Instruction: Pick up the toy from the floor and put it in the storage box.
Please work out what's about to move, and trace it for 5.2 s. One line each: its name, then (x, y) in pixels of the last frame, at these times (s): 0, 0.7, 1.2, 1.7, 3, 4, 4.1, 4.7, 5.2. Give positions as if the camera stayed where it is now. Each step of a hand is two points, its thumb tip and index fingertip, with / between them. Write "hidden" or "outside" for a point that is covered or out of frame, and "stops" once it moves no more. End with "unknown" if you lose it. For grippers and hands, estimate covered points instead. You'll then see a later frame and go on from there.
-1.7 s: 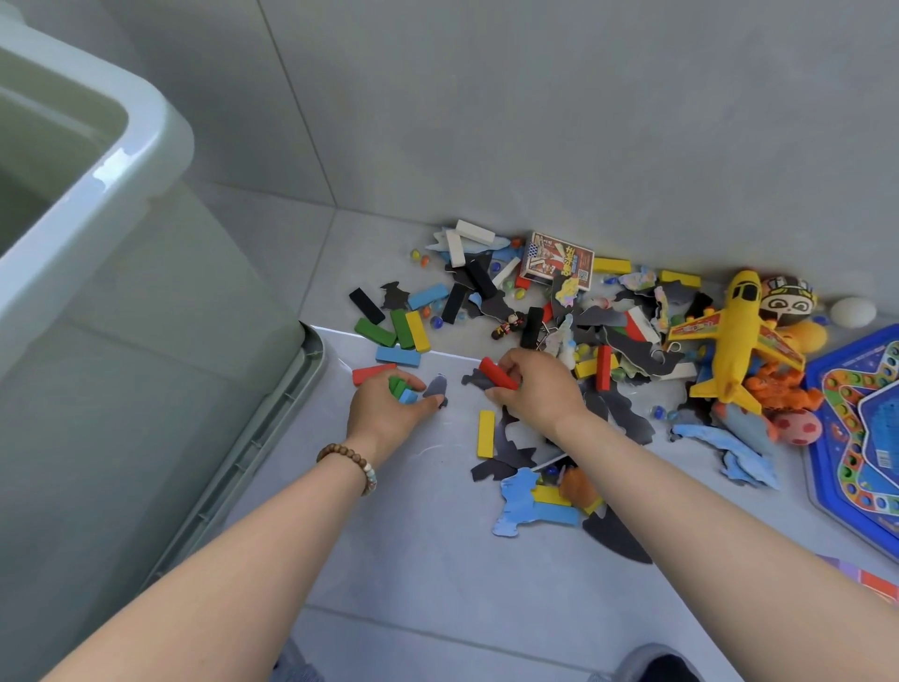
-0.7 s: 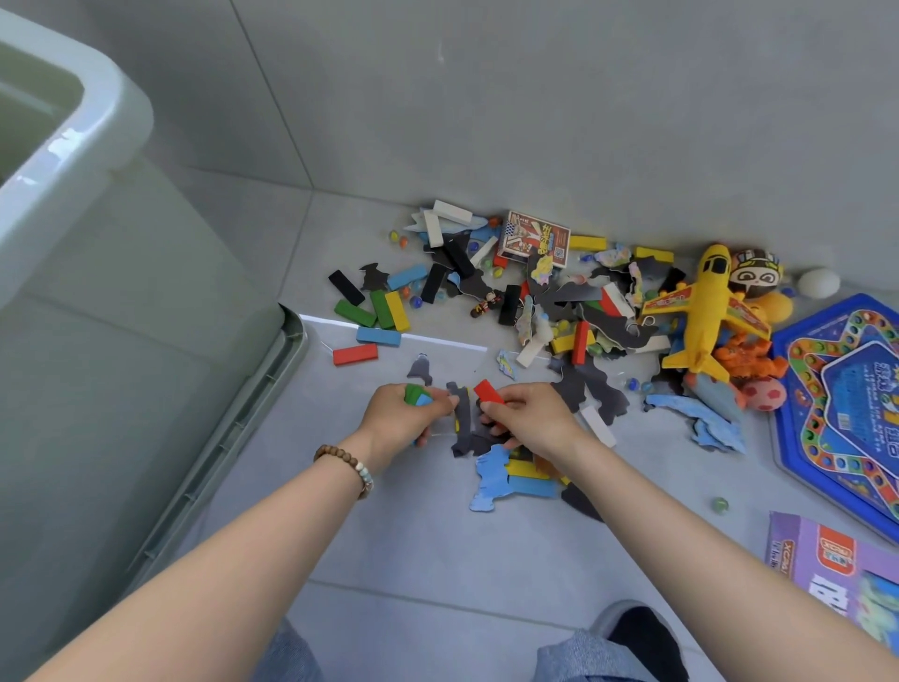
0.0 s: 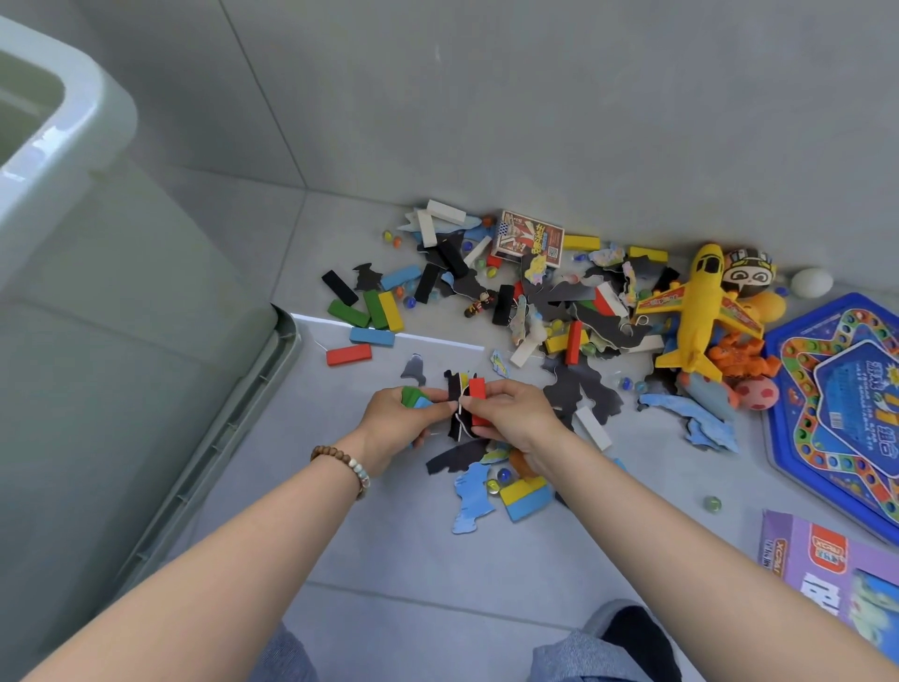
green and blue blocks: (414, 398) outside hidden hidden hidden hidden hidden hidden hidden
red block: (478, 399) (112, 3) outside hidden hidden hidden hidden hidden hidden
dark puzzle pieces with yellow block: (459, 402) outside hidden hidden hidden hidden hidden hidden hidden
orange-headed toy figure: (521, 461) (521, 461) (521, 461) (521, 461) (525, 434) (500, 436) (496, 438) (502, 436) hidden
bunch of two blue blocks and a yellow block: hidden hidden hidden (606, 623) (595, 448) (614, 485) (616, 482) (660, 477) (663, 486)
left hand: (457, 400)/(450, 393) outside outside outside (541, 444)/(525, 416) (523, 443)/(491, 427) (519, 447)/(487, 431) (524, 444)/(497, 415) (561, 428)/(540, 442)
right hand: (459, 395)/(466, 392) outside outside outside (575, 436)/(588, 420) (582, 477)/(617, 464) (585, 471)/(619, 461) (652, 432)/(606, 421) (648, 411)/(621, 459)

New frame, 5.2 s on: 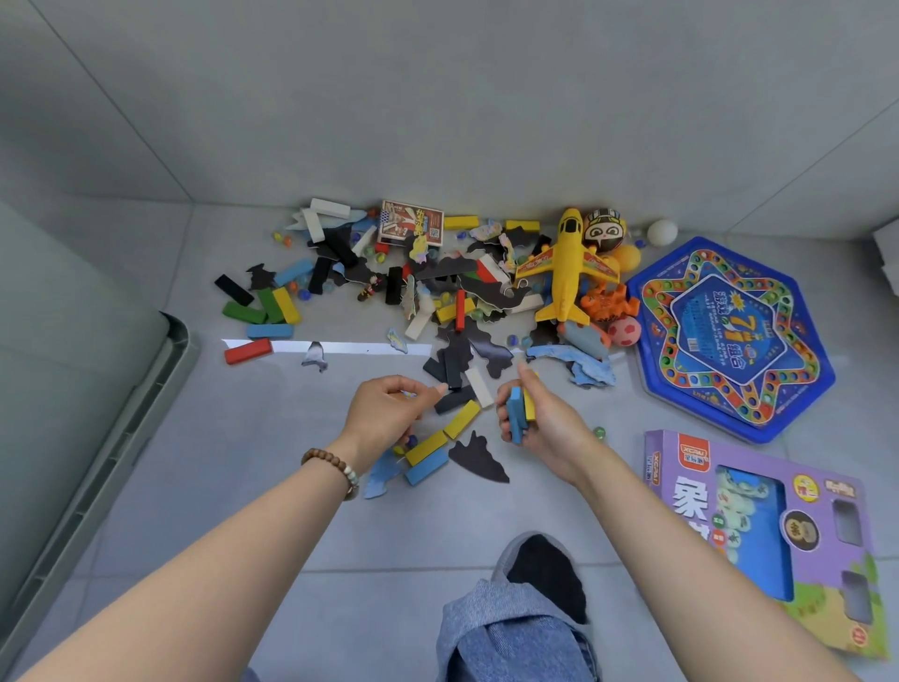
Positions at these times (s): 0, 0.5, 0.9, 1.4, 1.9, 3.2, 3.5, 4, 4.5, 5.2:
orange-headed toy figure: hidden hidden hidden (376, 422) hidden hidden hidden hidden outside hidden
bunch of two blue blocks and a yellow block: (520, 411) (520, 414) (537, 420) (503, 379) (512, 417) (483, 400) (511, 346) hidden hidden hidden
black block: (454, 399) (453, 399) (428, 396) (396, 403) (394, 427) (387, 411) (349, 342) outside hidden hidden
yellow block: (462, 419) (462, 419) (462, 419) (462, 419) (462, 419) (464, 417) (464, 337) outside outside outside
left hand: (446, 384)/(431, 401) (456, 396)/(442, 384) (435, 386)/(432, 376) (409, 394)/(409, 381) (429, 442)/(422, 431) (413, 418)/(397, 415) (380, 334)/(373, 350) outside outside (342, 402)/(333, 347)
right hand: (518, 355)/(498, 401) (510, 375)/(495, 392) (493, 389)/(514, 405) (475, 377)/(489, 380) (470, 393)/(475, 395) (463, 421)/(466, 402) (459, 348)/(467, 354) unknown

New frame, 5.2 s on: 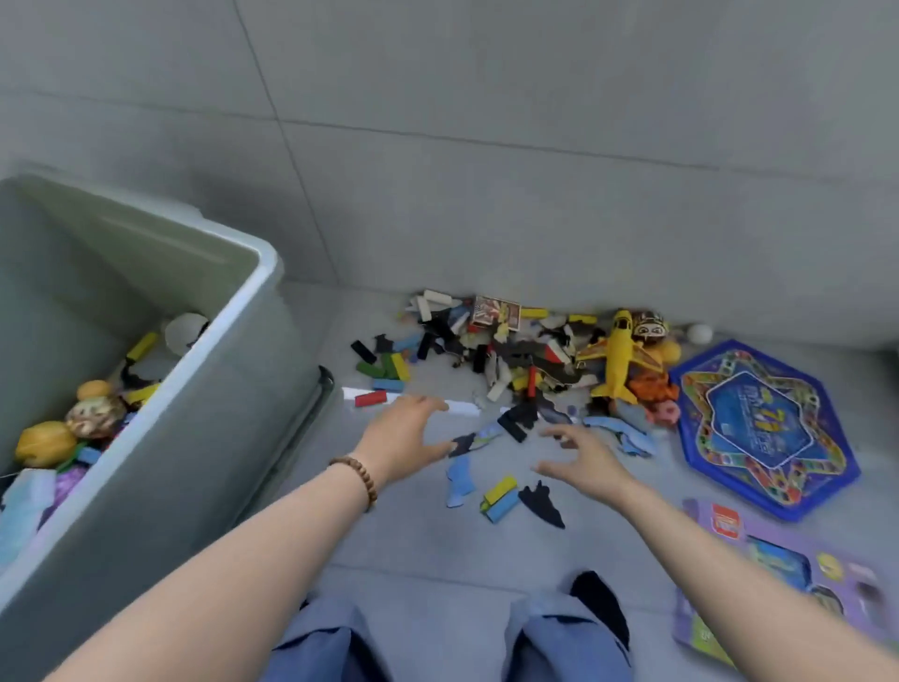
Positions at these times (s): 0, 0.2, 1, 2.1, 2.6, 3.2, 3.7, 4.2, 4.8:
pair of yellow and blue blocks: (500, 498) (500, 498) (500, 438) (457, 475) hidden hidden hidden hidden hidden
dark fin-shaped puzzle piece: (541, 503) (541, 503) (556, 477) (447, 456) (507, 448) (501, 429) (495, 413) (484, 412) (479, 415)
left hand: (456, 440)/(448, 400) (489, 482)/(479, 446) (503, 424)/(502, 418) (468, 453)/(473, 440) (524, 427)/(528, 427) (518, 409)/(522, 408) (508, 394)/(513, 391) (495, 392)/(500, 390) (495, 391)/(497, 391)
right hand: (530, 464)/(536, 435) (536, 489)/(542, 462) (556, 472)/(563, 456) (531, 460)/(530, 454) (631, 485)/(641, 490) (582, 396)/(590, 408) (557, 393)/(576, 398) (576, 393)/(569, 399) (565, 380)/(576, 385)

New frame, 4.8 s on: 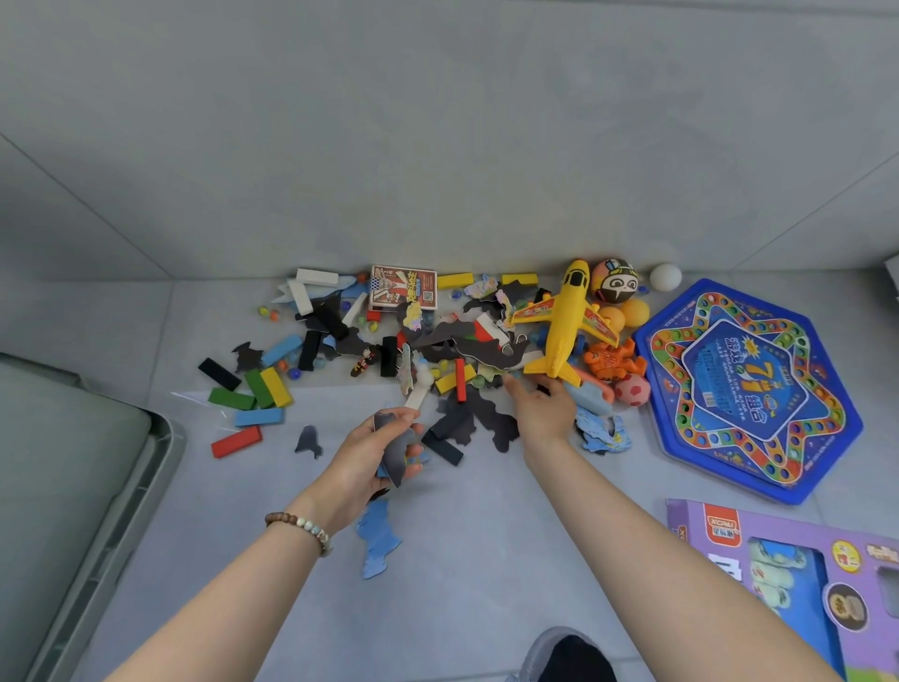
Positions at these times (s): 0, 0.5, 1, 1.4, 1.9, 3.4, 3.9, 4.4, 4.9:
dark fin-shaped puzzle piece: (393, 447) (393, 445) (405, 419) (422, 416) (401, 408) (399, 357) hidden hidden hidden
red block: (461, 380) (461, 380) (461, 380) (461, 380) (461, 380) (439, 360) hidden hidden hidden
yellow block: (448, 381) (448, 381) (448, 381) (448, 381) (448, 381) (453, 358) hidden hidden hidden
left hand: (411, 409)/(415, 409) (410, 408)/(416, 408) (444, 410)/(439, 413) (456, 420)/(443, 419) (429, 404)/(427, 402) (443, 346)/(428, 373) unknown
right hand: (507, 371)/(523, 373) (520, 372)/(514, 395) (474, 381)/(476, 374) (476, 380)/(483, 384) (498, 360)/(497, 396) (458, 339)/(460, 361) unknown

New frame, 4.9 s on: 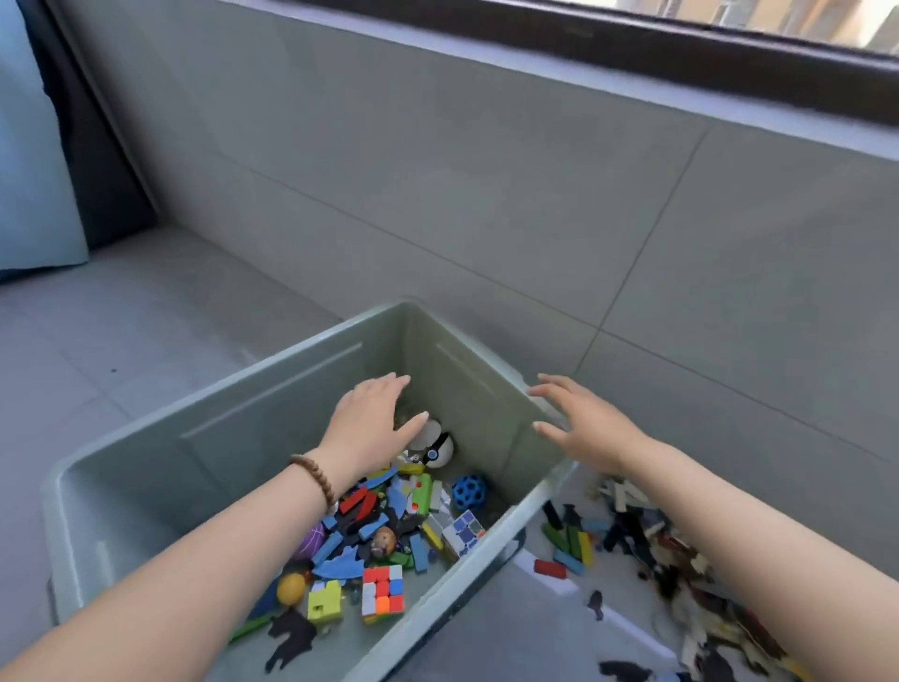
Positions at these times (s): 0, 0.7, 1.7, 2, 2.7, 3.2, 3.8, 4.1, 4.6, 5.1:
red block: (549, 568) (549, 568) (564, 556) (561, 558) (609, 613) hidden hidden hidden hidden hidden
blue block: (567, 561) (567, 561) (567, 561) (574, 568) (620, 611) (607, 654) outside outside hidden hidden
small dark puzzle piece: (596, 605) (596, 605) (620, 593) (632, 593) (608, 613) (623, 638) (643, 669) outside hidden hidden
large dark puzzle piece: outside outside outside outside outside outside outside outside (608, 653) (615, 638)
black block: outside outside outside outside outside outside outside outside outside (619, 659)
left hand: (428, 406)/(408, 367) (593, 574)/(591, 543) (571, 561)/(572, 545) (572, 566)/(568, 554) (612, 575)/(633, 594) (621, 618)/(626, 638) (656, 660)/(661, 668) (664, 642)/(684, 674) (631, 643)/(638, 640) (642, 624)/(645, 634)
right hand: (532, 419)/(524, 385) (667, 601)/(663, 574) (612, 592)/(620, 586) (626, 592)/(627, 587) (655, 595)/(652, 589) outside/(737, 680) outside (724, 680)/(718, 675) outside (649, 657)/(661, 663)

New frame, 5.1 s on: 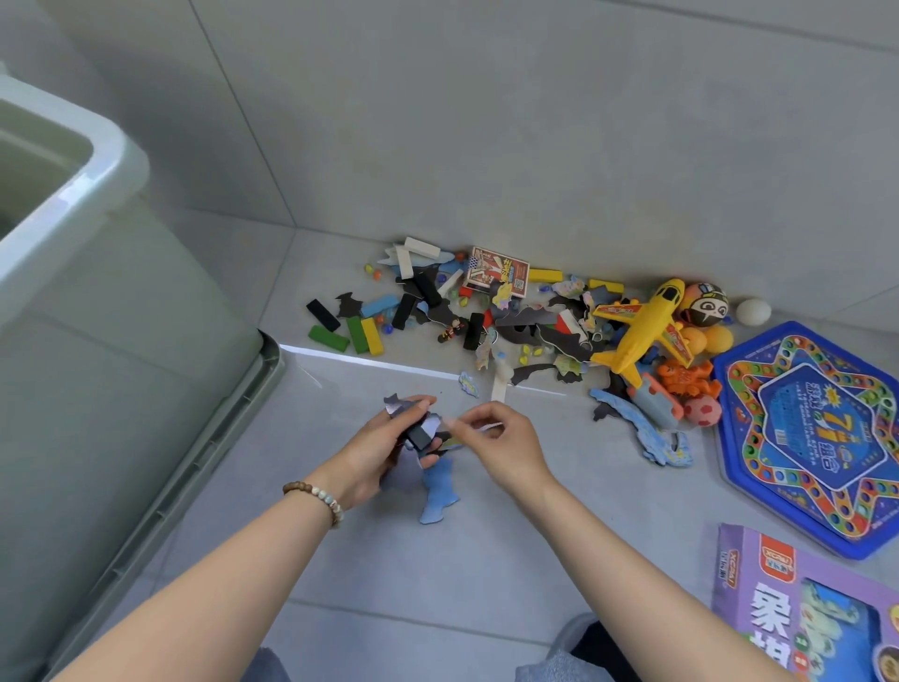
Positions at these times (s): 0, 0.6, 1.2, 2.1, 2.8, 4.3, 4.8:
large dark puzzle piece: (410, 419) (345, 446) (316, 449) (336, 450) (343, 459) (385, 411) (379, 397)
black block: (420, 437) (364, 436) (335, 436) (347, 442) hidden hidden hidden
colorful fish puzzle piece: (461, 437) (450, 441) (412, 433) (437, 416) (376, 448) hidden hidden
long dark puzzle piece: (413, 433) (413, 433) (413, 433) (413, 425) (353, 452) hidden hidden
light blue puzzle piece: (438, 489) (438, 489) (438, 489) (438, 489) (438, 489) (411, 391) (403, 384)
left hand: (426, 393)/(440, 399) (368, 409)/(378, 408) (337, 411)/(348, 408) (348, 395)/(373, 408) (378, 425)/(383, 419) (417, 374)/(421, 368) (411, 363)/(416, 359)
right hand: (443, 422)/(458, 422) (451, 447)/(455, 442) (414, 440)/(424, 427) (417, 433)/(443, 414) (438, 508)/(441, 464) (493, 343)/(513, 339) (489, 345)/(493, 343)

